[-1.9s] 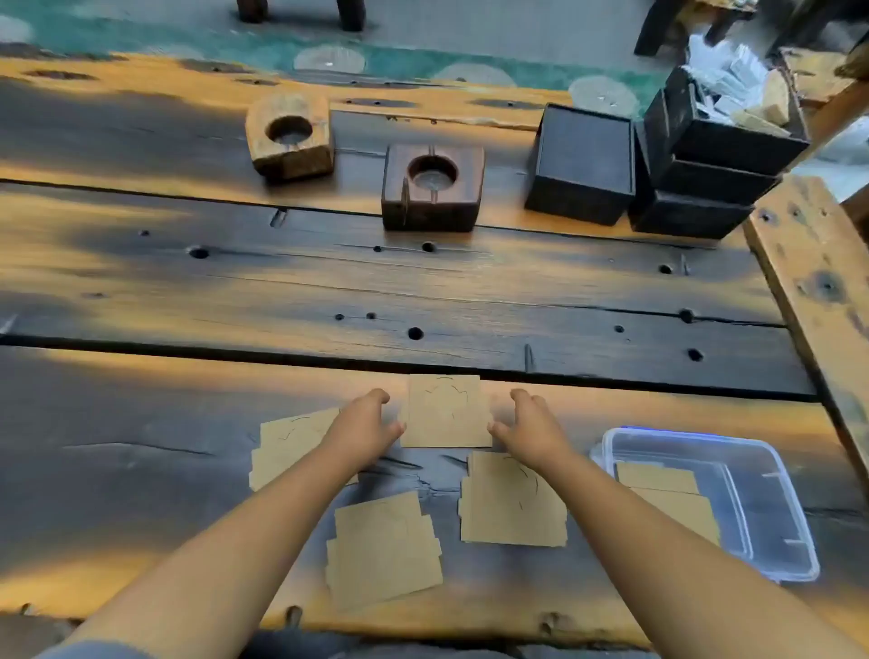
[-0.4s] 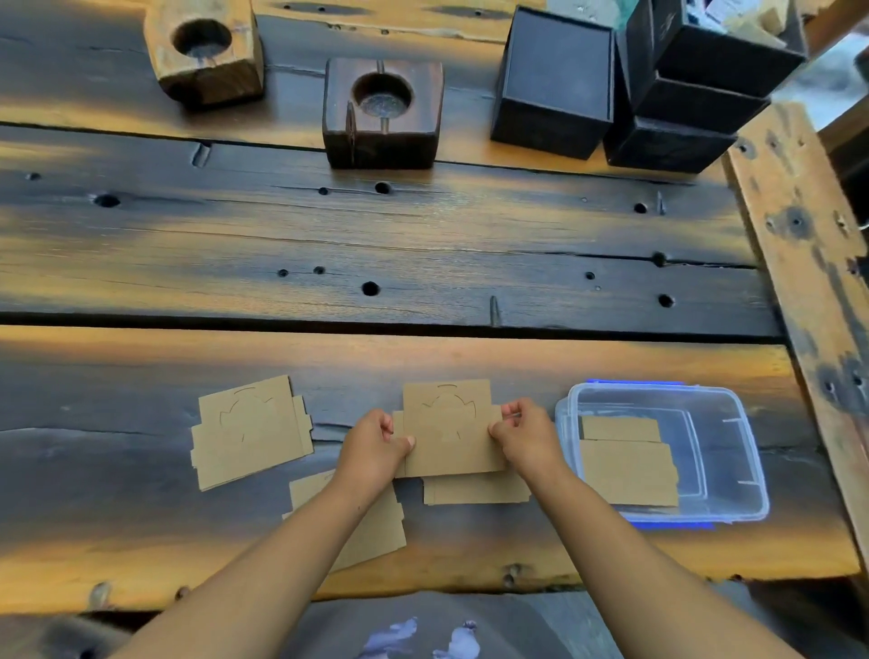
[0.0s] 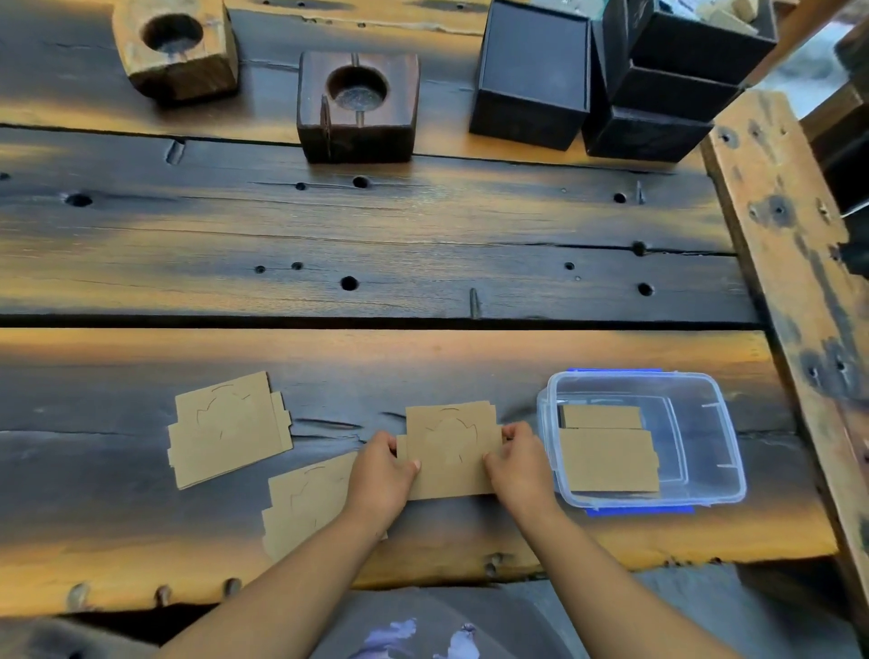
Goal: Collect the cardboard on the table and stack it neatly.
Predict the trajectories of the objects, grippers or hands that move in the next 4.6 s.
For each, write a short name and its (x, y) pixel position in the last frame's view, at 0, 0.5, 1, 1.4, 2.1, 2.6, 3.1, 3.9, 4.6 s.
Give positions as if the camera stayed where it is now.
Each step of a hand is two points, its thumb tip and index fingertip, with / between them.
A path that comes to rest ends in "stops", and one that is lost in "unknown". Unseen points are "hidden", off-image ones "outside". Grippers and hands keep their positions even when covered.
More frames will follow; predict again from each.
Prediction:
brown die-cut cardboard sheet: (449, 451) (454, 451) (452, 452) (405, 471) (317, 523) (312, 523) (317, 519) (293, 499) (219, 429)
left hand: (414, 459)/(401, 456) (416, 460)/(403, 453) (420, 457)/(396, 452) (368, 488)/(341, 488) (280, 539)/(254, 530) (274, 538)/(248, 530) (281, 533)/(256, 518) (257, 514)/(230, 513) (183, 440)/(161, 440)
right hand: (497, 455)/(497, 439) (498, 459)/(506, 440) (492, 443)/(496, 428) (443, 454)/(449, 439) (368, 503)/(367, 493) (361, 500)/(361, 482) (360, 502)/(370, 475) (336, 472)/(348, 457) (260, 412)/(278, 397)

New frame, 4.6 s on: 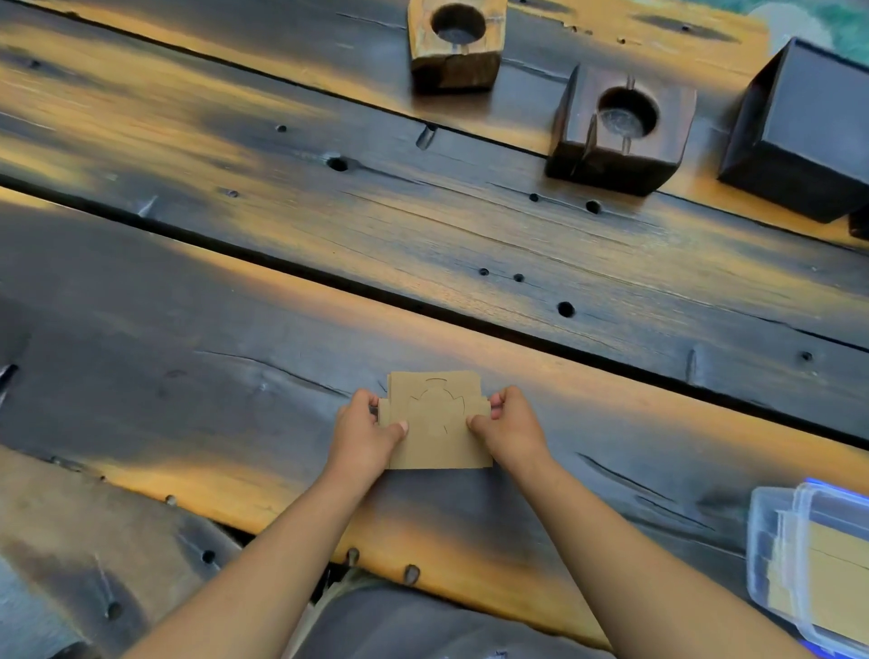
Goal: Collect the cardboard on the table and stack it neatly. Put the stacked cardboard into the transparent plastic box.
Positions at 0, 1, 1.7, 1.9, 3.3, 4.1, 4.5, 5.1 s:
brown die-cut cardboard sheet: (436, 421) (435, 416) (489, 424) (564, 450) outside outside outside outside
left hand: (404, 421)/(384, 414) (407, 426)/(387, 416) (455, 427)/(429, 410) (520, 446)/(493, 427) outside/(851, 546) outside/(850, 586) outside/(851, 576) (832, 582)/(801, 565)
right hand: (472, 416)/(490, 407) (471, 412)/(483, 406) (526, 426)/(534, 425) (596, 450)/(613, 447) outside outside outside outside

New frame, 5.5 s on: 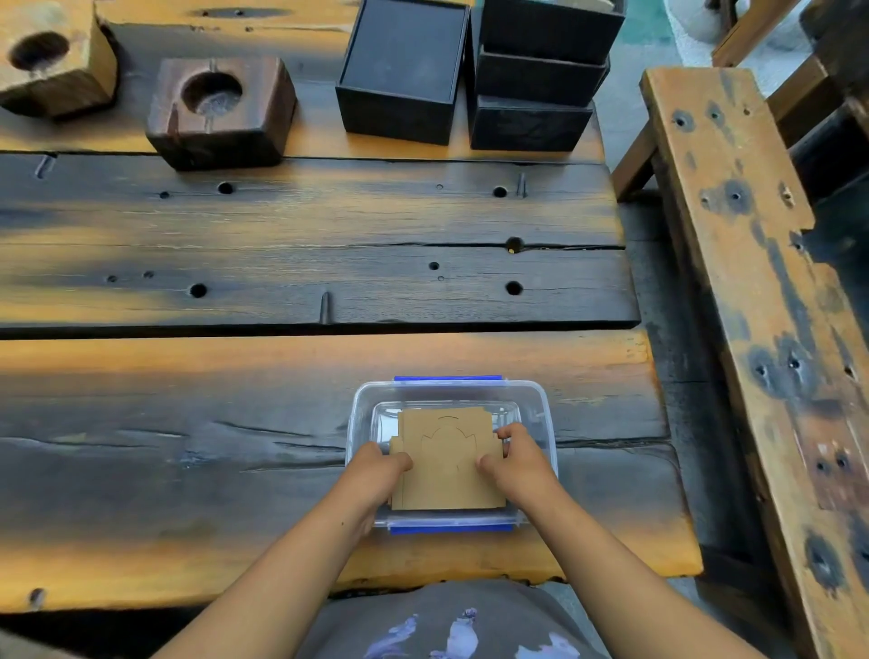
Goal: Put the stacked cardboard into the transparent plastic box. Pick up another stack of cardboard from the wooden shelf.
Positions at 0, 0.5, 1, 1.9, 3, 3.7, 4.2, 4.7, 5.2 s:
brown die-cut cardboard sheet: (447, 459) (448, 466) (441, 492) stops
left hand: (407, 458)/(411, 455) (428, 453)/(415, 449) (557, 636)/(569, 573) outside unknown
right hand: (482, 454)/(490, 439) (484, 452)/(495, 432) (582, 647)/outside outside unknown

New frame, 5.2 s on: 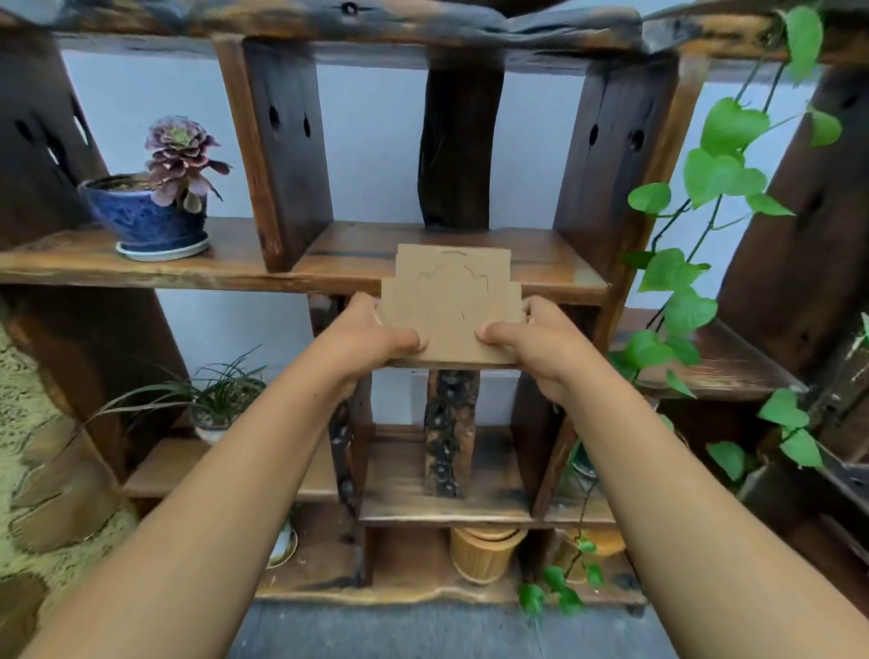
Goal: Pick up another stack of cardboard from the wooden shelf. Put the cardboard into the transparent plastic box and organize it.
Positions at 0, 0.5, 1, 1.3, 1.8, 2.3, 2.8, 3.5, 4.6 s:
thick stack of brown cardboard: (451, 306) (465, 565) outside outside hidden hidden hidden hidden hidden
left hand: (429, 338)/(400, 311) (436, 619)/(418, 569) outside outside unknown
right hand: (474, 332)/(494, 315) (500, 616)/(509, 578) outside outside unknown

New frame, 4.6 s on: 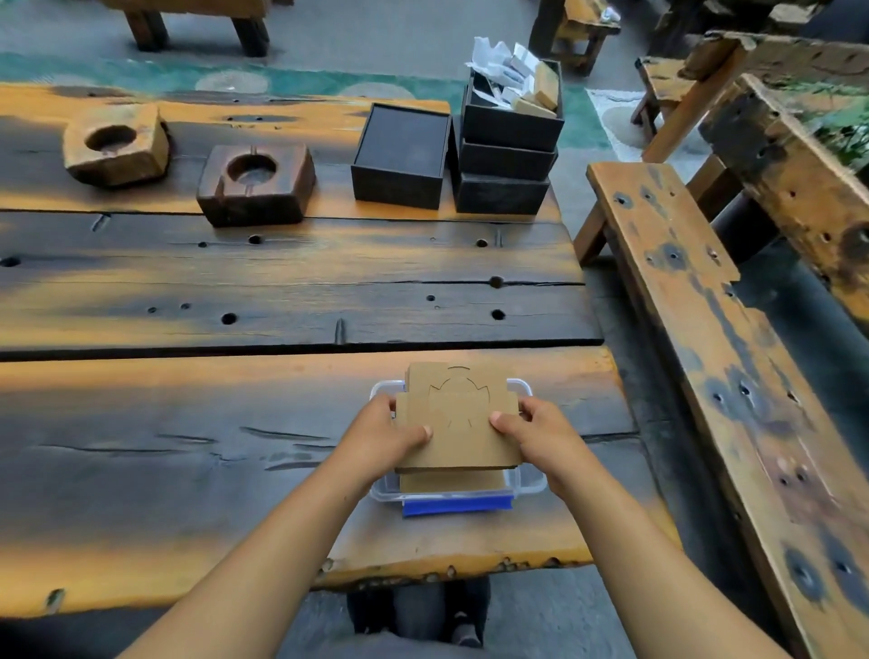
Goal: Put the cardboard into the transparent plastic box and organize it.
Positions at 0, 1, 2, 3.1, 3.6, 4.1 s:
thick stack of brown cardboard: (458, 416) (453, 446) stops
left hand: (431, 427)/(413, 408) (423, 455)/(409, 451) (439, 451)/(427, 445) (449, 438)/(431, 440) (438, 442)/(428, 439) (441, 446)/(433, 439)
right hand: (492, 413)/(490, 409) (482, 447)/(490, 448) (466, 442)/(477, 436) (463, 423)/(469, 431) (459, 419)/(476, 443) (458, 414)/(469, 408)

